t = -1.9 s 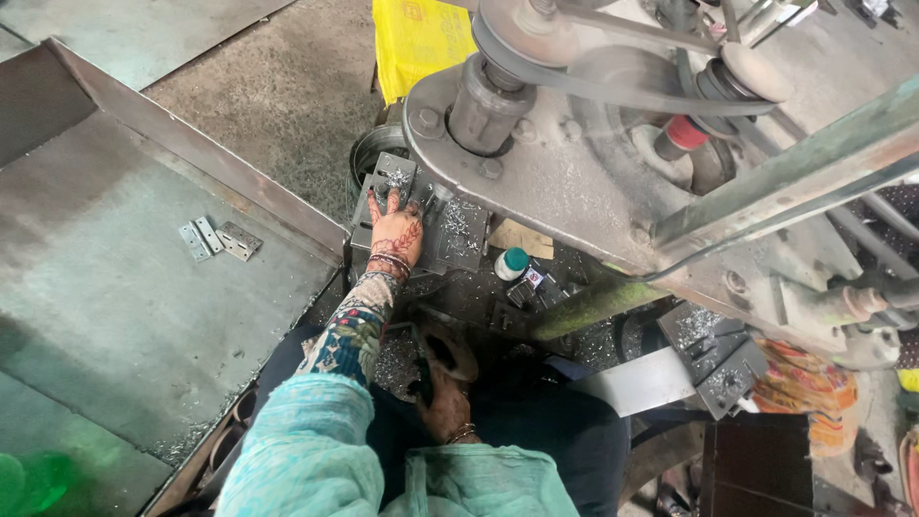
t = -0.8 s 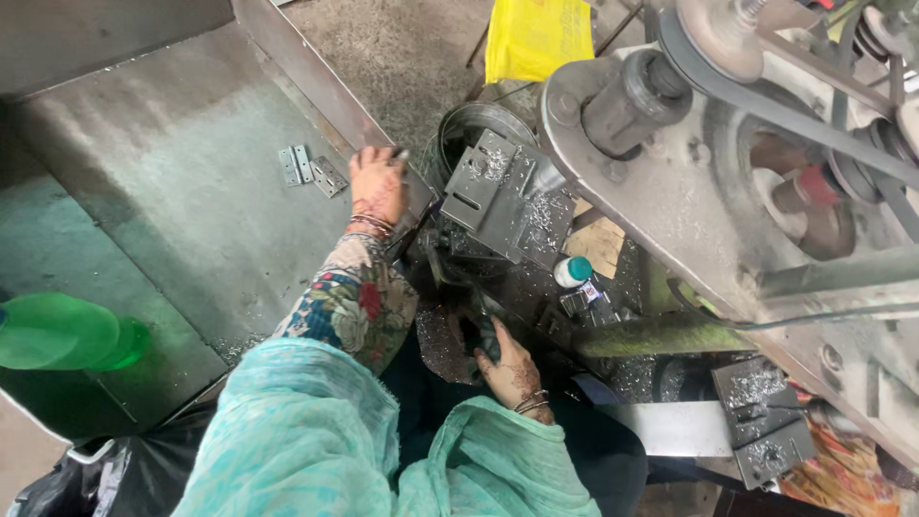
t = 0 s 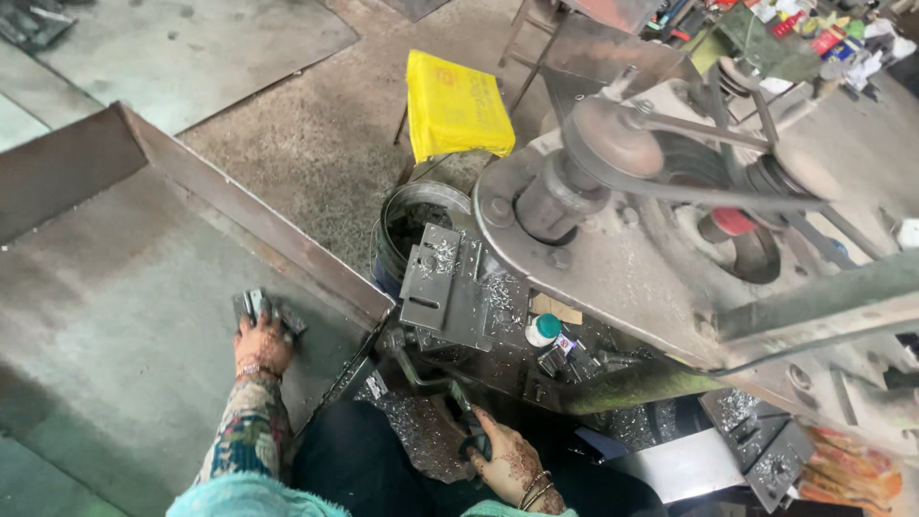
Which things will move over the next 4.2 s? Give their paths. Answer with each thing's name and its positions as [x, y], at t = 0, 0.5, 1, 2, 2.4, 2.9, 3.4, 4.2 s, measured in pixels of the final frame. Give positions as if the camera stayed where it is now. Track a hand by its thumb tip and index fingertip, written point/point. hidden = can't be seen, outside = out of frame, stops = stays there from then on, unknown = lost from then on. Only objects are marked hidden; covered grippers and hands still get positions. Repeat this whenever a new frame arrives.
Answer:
dark bent machine lever handle: [471, 424] [476, 409] [454, 412] [468, 407] [469, 411] [459, 440] [452, 451] [452, 442]
shiny bluish steel hinge: [253, 306] [283, 401] [340, 368] [465, 297] [464, 287] [458, 283] [460, 282] [462, 274]
grey steel hinge with holes: [311, 351] [292, 396] stops
left hand: [291, 338]/[282, 311] [277, 391]/[277, 356] [295, 351]/[288, 315] [437, 314]/[440, 286] [449, 303]/[454, 282] [444, 309]/[453, 290] [449, 294]/[460, 275] [456, 294]/[461, 276]
right hand: [469, 453]/[478, 404] [471, 440]/[479, 397] [454, 448]/[461, 405] [465, 439]/[474, 394] [465, 437]/[477, 399] [448, 467]/[470, 413] [444, 460]/[465, 418] [441, 463]/[462, 415]

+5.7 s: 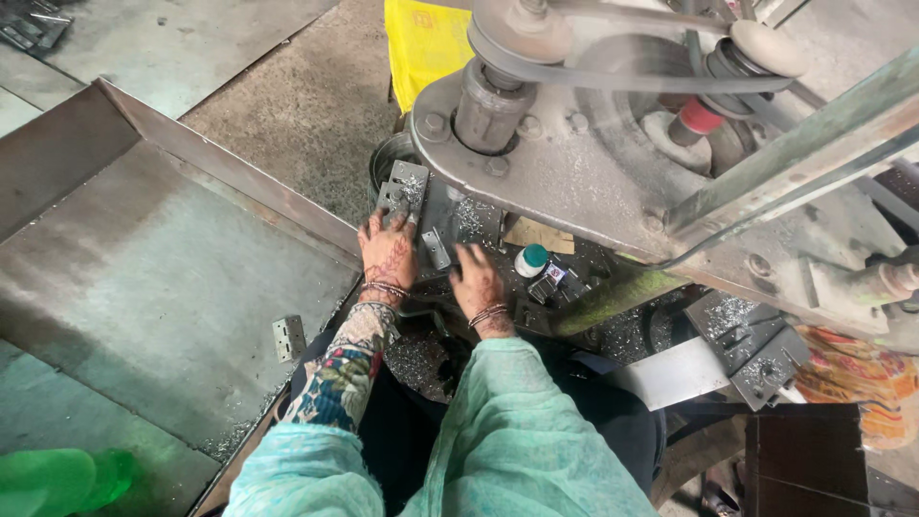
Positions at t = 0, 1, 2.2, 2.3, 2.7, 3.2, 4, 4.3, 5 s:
dark bent machine lever handle: hidden [445, 367] [449, 375] [447, 372] [446, 369] [461, 348] [451, 339] [447, 343] [445, 347]
dark steel hinge: [391, 200] [411, 224] [419, 212] [415, 212] [420, 204] [351, 246] [286, 321] [318, 247] hidden
grey steel hinge with holes: [289, 337] [289, 337] [289, 337] [289, 337] [289, 337] [289, 337] [291, 322] [319, 247] [409, 234]
left hand: [408, 250]/[414, 219] [425, 244]/[429, 226] [426, 234]/[430, 222] [426, 233]/[431, 220] [430, 226]/[437, 206] [355, 263]/[351, 243] [293, 322]/[260, 307] [331, 264]/[310, 234] [420, 254]/[423, 234]
right hand: [456, 271]/[458, 246] [438, 384]/[453, 342] [435, 396]/[451, 357] [436, 391]/[452, 350] [437, 384]/[449, 342] [457, 370]/[466, 336] [449, 360]/[456, 326] [443, 360]/[451, 326] [439, 364]/[449, 327]

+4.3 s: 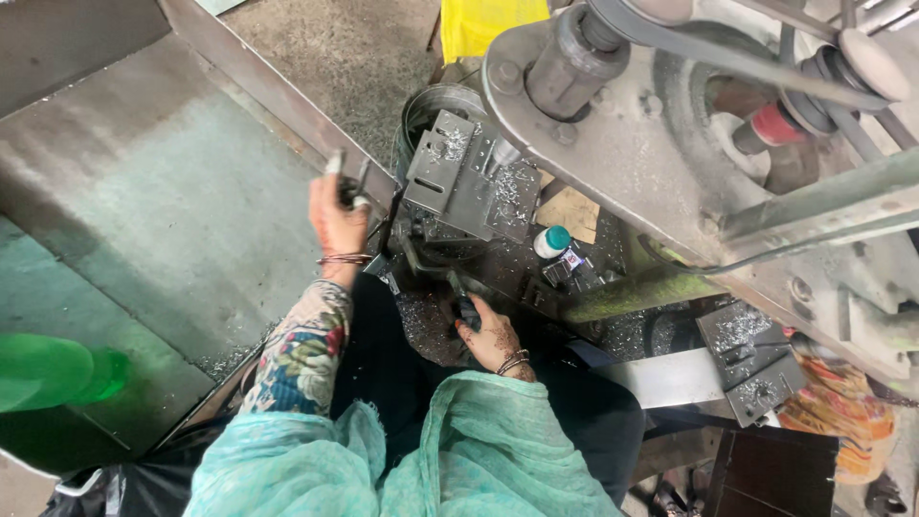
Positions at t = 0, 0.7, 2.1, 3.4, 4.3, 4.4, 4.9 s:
dark bent machine lever handle: [465, 307] [463, 312] [464, 310] [453, 328] stops
grey steel hinge with holes: [356, 187] [452, 189] [456, 161] [433, 226] [438, 186] [438, 191] [454, 177]
left hand: [361, 207]/[346, 171] [452, 213]/[457, 195] [460, 192]/[470, 168] [437, 250]/[447, 227] [445, 227]/[454, 196] [452, 232]/[453, 203] [462, 207]/[464, 189]
right hand: [459, 324]/[471, 292] [455, 327]/[469, 293] [454, 329]/[470, 286] [448, 347]/[464, 312] [463, 255]/[467, 222] [460, 271]/[470, 232] [444, 347]/[463, 308]

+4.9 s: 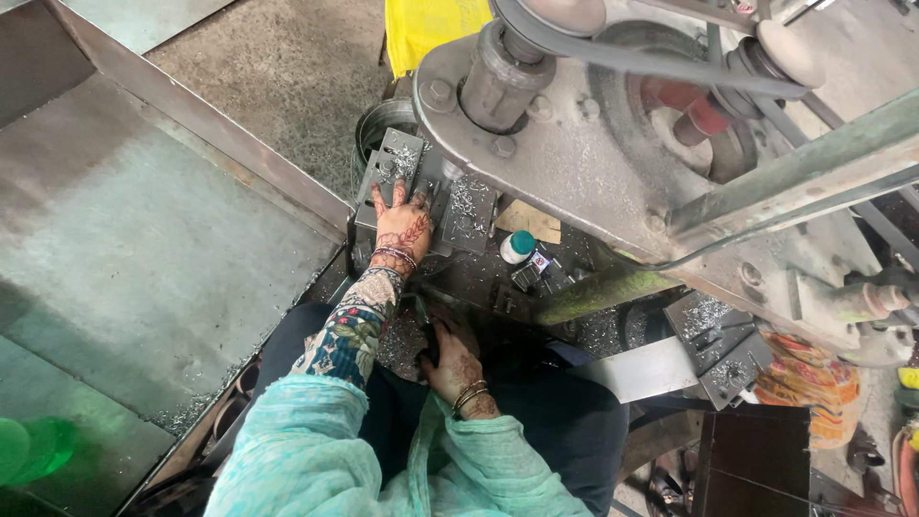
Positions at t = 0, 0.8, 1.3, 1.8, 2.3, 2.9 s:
dark bent machine lever handle: [429, 339] [424, 359] [423, 355] [428, 332] [423, 350] [429, 343]
left hand: [425, 221]/[427, 202] [422, 219]/[424, 194] [416, 213]/[423, 195] [417, 212]/[424, 191] [419, 207]/[429, 181] [395, 201]/[383, 163]

